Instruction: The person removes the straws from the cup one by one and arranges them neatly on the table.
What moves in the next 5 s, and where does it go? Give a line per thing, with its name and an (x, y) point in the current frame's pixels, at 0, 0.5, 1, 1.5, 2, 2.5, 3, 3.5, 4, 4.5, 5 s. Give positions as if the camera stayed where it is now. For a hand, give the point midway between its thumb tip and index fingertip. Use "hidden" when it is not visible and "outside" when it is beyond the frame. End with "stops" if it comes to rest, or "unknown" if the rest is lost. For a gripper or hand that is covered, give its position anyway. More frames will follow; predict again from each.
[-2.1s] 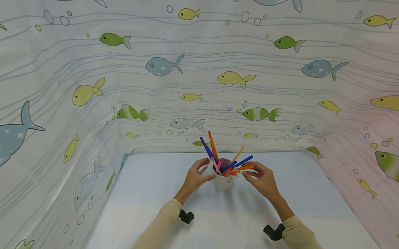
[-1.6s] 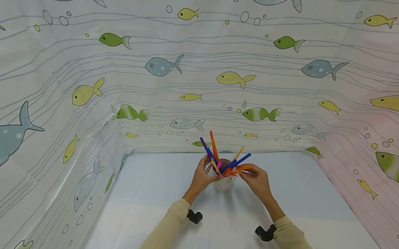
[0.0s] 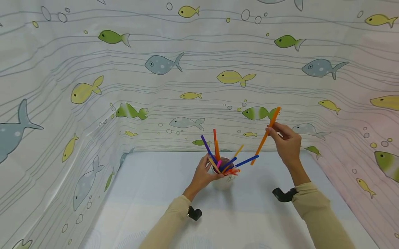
orange straw: (266, 136) (252, 173) (249, 186) (247, 191) stops
blue straw: (245, 162) (245, 162) (245, 162) (245, 162) (245, 162) (245, 162) (245, 162) (245, 164) (245, 158) (262, 134) (262, 147)
right hand: (267, 127) (249, 155) (244, 169) (242, 175) (241, 177) (242, 171) (238, 167) (234, 168) (239, 159) (259, 134) (261, 140)

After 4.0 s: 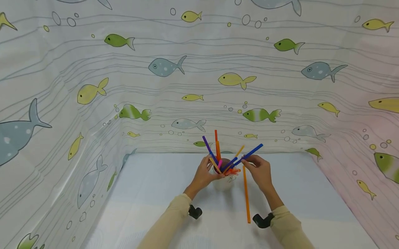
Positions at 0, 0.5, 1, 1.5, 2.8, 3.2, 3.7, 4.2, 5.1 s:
blue straw: (246, 157) (262, 134) (263, 147) (257, 163) (253, 190) (251, 192) (251, 194) stops
right hand: (240, 160) (259, 135) (261, 141) (256, 155) (248, 180) (246, 182) (246, 184) (246, 184) (236, 169)

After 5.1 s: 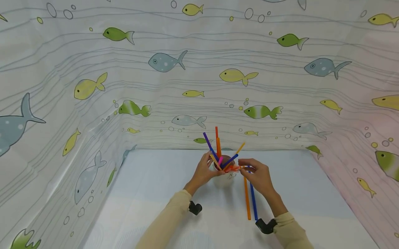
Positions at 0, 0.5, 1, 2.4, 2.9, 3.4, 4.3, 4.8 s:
orange straw: (234, 168) (234, 168) (235, 167) (261, 153) (260, 161) (259, 170) (257, 181) (257, 186)
right hand: (236, 166) (230, 171) (231, 171) (259, 150) (258, 155) (255, 161) (254, 172) (253, 176)

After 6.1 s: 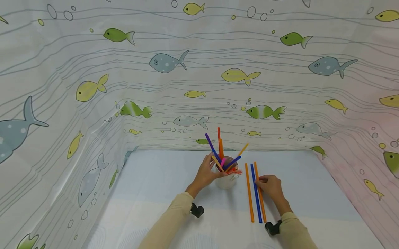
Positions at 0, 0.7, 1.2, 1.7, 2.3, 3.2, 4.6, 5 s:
blue straw: (233, 163) (233, 163) (233, 163) (233, 163) (231, 160) (234, 156) (275, 149) (271, 162)
right hand: (255, 182) (255, 174) (242, 164) (232, 166) (228, 164) (232, 158) (275, 147) (270, 153)

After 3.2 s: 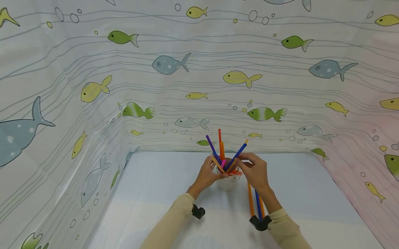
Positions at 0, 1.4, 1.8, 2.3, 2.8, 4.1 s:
blue straw: (236, 157) (275, 151) (272, 164) (269, 182) (266, 190) (262, 192)
right hand: (233, 160) (276, 149) (271, 155) (266, 169) (262, 177) (258, 182)

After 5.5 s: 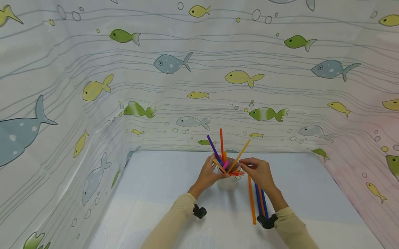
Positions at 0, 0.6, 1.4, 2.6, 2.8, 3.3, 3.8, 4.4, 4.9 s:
orange straw: (225, 158) (225, 157) (226, 157) (234, 152) (237, 149) (257, 139) (272, 140) (269, 154) (268, 168)
right hand: (237, 164) (224, 161) (224, 161) (231, 152) (235, 149) (253, 140) (270, 139) (269, 148) (266, 157)

